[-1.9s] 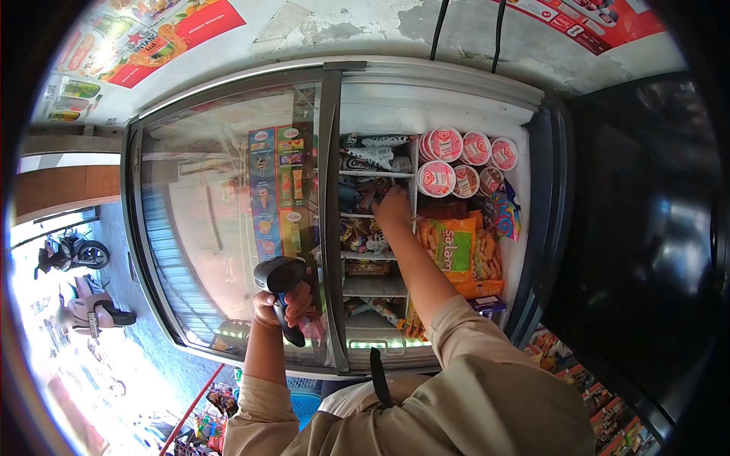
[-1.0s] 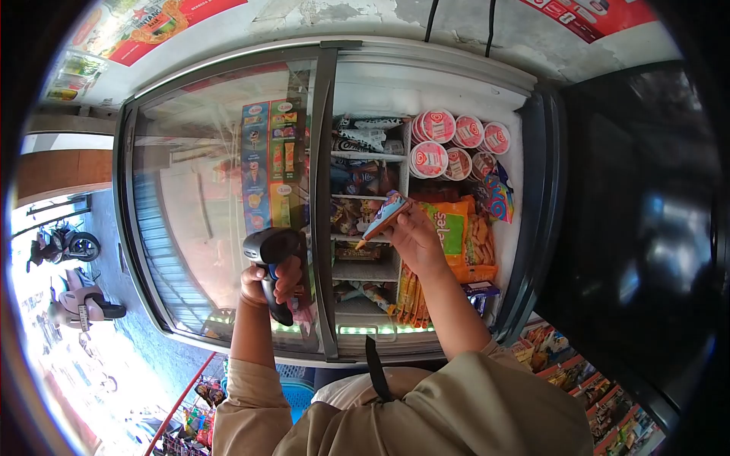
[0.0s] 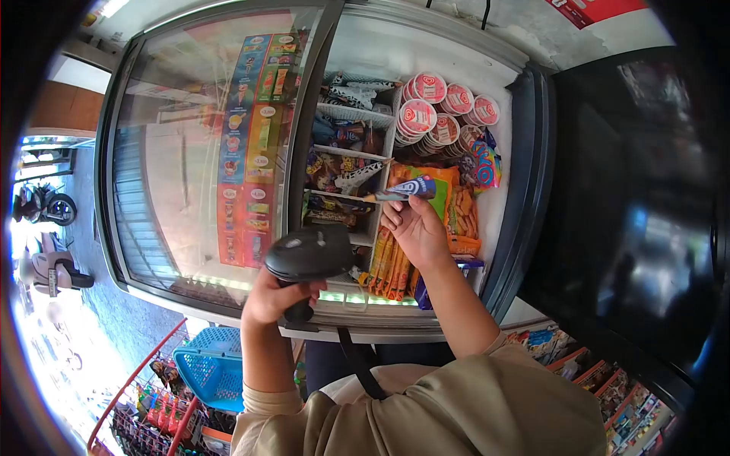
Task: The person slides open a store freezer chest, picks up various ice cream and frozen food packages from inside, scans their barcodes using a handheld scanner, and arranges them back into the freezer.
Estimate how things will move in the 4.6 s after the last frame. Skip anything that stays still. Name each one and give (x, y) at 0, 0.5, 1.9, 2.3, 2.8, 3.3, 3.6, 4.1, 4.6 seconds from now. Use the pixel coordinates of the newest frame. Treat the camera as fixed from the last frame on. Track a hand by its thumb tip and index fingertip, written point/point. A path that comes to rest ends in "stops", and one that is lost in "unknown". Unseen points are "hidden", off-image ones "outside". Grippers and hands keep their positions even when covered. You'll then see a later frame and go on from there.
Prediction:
black handheld barcode scanner: (307, 262) (342, 286) (345, 282) (337, 282) (326, 283) (312, 275) (317, 272) (315, 251) (318, 241)
blue Cornetto ice cream cone: (408, 189) (422, 233) (422, 224) (422, 226) (390, 225) (364, 214) (365, 205) (368, 200) (366, 194)
left hand: (311, 287)/(318, 265) (351, 308)/(352, 291) (357, 308)/(349, 281) (351, 307)/(338, 277) (338, 308)/(323, 271) (315, 301)/(307, 265) (315, 299)/(305, 264) (306, 278)/(297, 240) (310, 268)/(301, 229)
right hand: (415, 196)/(394, 183) (432, 229)/(417, 207) (433, 241)/(446, 224) (434, 243)/(447, 242) (419, 221)/(406, 210) (400, 204)/(367, 222) (384, 202)/(358, 216) (370, 199)/(353, 217) (367, 191)/(358, 217)

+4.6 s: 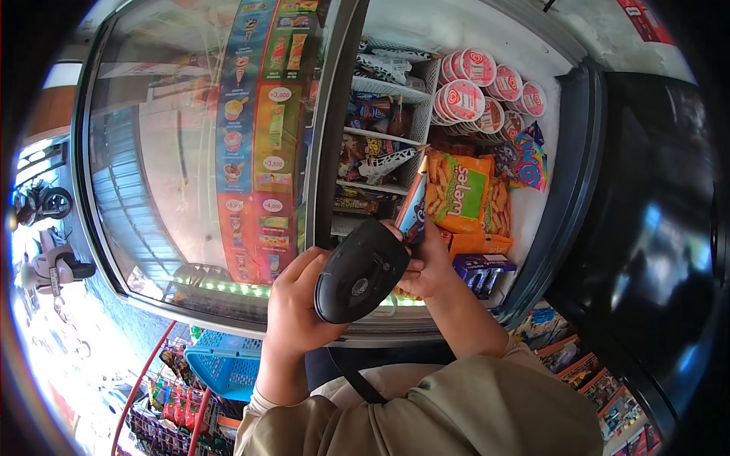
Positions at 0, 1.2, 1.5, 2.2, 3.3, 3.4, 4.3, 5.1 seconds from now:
black handheld barcode scanner: (359, 274) (221, 63) (220, 62) (222, 62) (218, 69) (224, 69) (219, 74) (313, 298)
blue Cornetto ice cream cone: (413, 205) (349, 103) (347, 112) (347, 110) hidden hidden hidden hidden
black-and-white patterned ice cream cone: (386, 163) (386, 163) (386, 163) hidden (375, 114) (380, 69) (392, 69) (392, 69)
blue Feast ice cream bar packet: (328, 138) (328, 138) (328, 138) (328, 138) (328, 138) (328, 138) (339, 150) (503, 284)
left hand: (350, 305)/(337, 259) (202, 72)/(216, 70) (204, 72)/(215, 69) (208, 72)/(217, 71) (202, 79)/(216, 71) (205, 77)/(222, 69) (200, 82)/(219, 71) (307, 321)/(327, 288)
right hand: (413, 200)/(404, 236) (354, 106)/(351, 93) (363, 105)/(361, 101) (367, 124)/(361, 116) (390, 132)/(396, 105) (389, 88)/(405, 57) (336, 163)/(351, 142) (510, 267)/(510, 260)

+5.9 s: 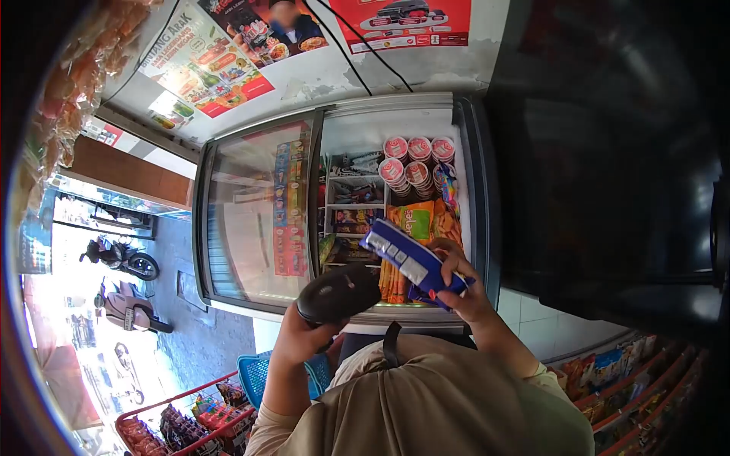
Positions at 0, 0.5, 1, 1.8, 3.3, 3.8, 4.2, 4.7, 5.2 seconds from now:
black handheld barcode scanner: (338, 296) (363, 302) (377, 296) (306, 271) (267, 224) (272, 221) (281, 232) (261, 245) (262, 244)
blue Feast ice cream bar packet: (411, 259) (444, 254) (444, 256) (367, 243) (310, 209) (312, 204) (331, 227) (361, 213) (357, 216)
left hand: (338, 322)/(340, 295) (363, 333)/(355, 297) (378, 325)/(366, 289) (303, 294)/(296, 268) (264, 238)/(265, 223) (269, 234)/(271, 221) (279, 246)/(281, 237) (264, 241)/(264, 239) (263, 242)/(257, 238)
right hand: (435, 297)/(447, 282) (469, 289)/(485, 284) (469, 293)/(486, 291) (392, 278)/(404, 277) (322, 231)/(327, 227) (323, 226)/(329, 220) (342, 239)/(347, 233) (371, 204)/(370, 210) (371, 203)/(365, 214)

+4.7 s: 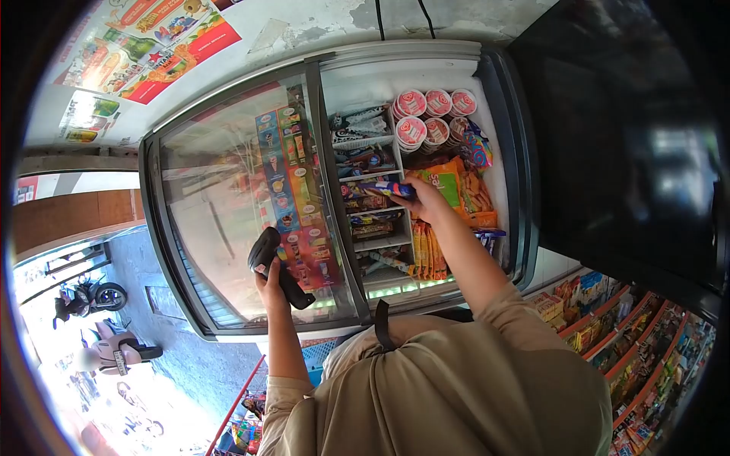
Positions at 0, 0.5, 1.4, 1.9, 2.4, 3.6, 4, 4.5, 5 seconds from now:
blue Feast ice cream bar packet: (389, 189) (372, 190) (370, 194) (370, 194) hidden hidden hidden hidden hidden
blue Feast ice cream bar packet: (371, 219) (371, 219) (365, 228) (385, 181) (361, 194) (370, 194) stops
green and yellow ice cream packet: hidden hidden (348, 229) (348, 229) (348, 229) (356, 258) (338, 238) (338, 238) hidden
left hand: (278, 260)/(273, 254) (276, 260)/(262, 255) (271, 270)/(237, 262) (241, 286)/(234, 276) (247, 287)/(236, 284) stops
right hand: (402, 179)/(400, 185) (391, 173)/(381, 186) (378, 231)/(379, 229) (407, 189)/(408, 182) (378, 190)/(378, 181) (372, 256)/(375, 251) (376, 242)/(369, 228) (368, 239)/(373, 236) (423, 264)/(418, 254)

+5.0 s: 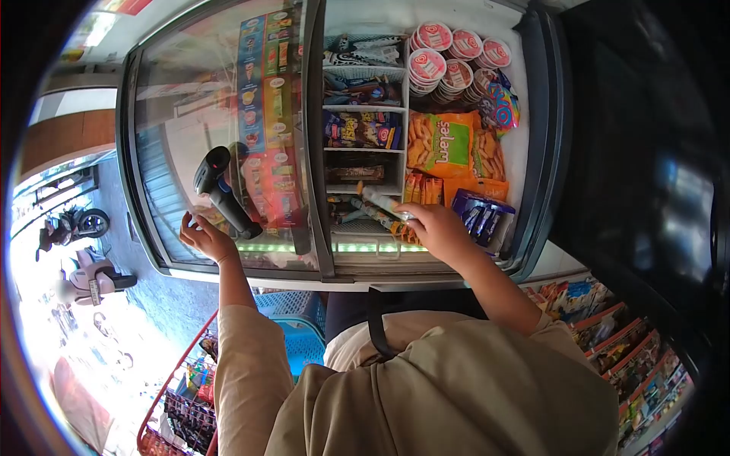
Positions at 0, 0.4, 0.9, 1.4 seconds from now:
grey and orange ice cream cone: (382, 203) (354, 209) hidden hidden
right hand: (410, 223)/(407, 209) (371, 225)/(364, 215) (332, 215)/(332, 199) (357, 211)/(356, 210)

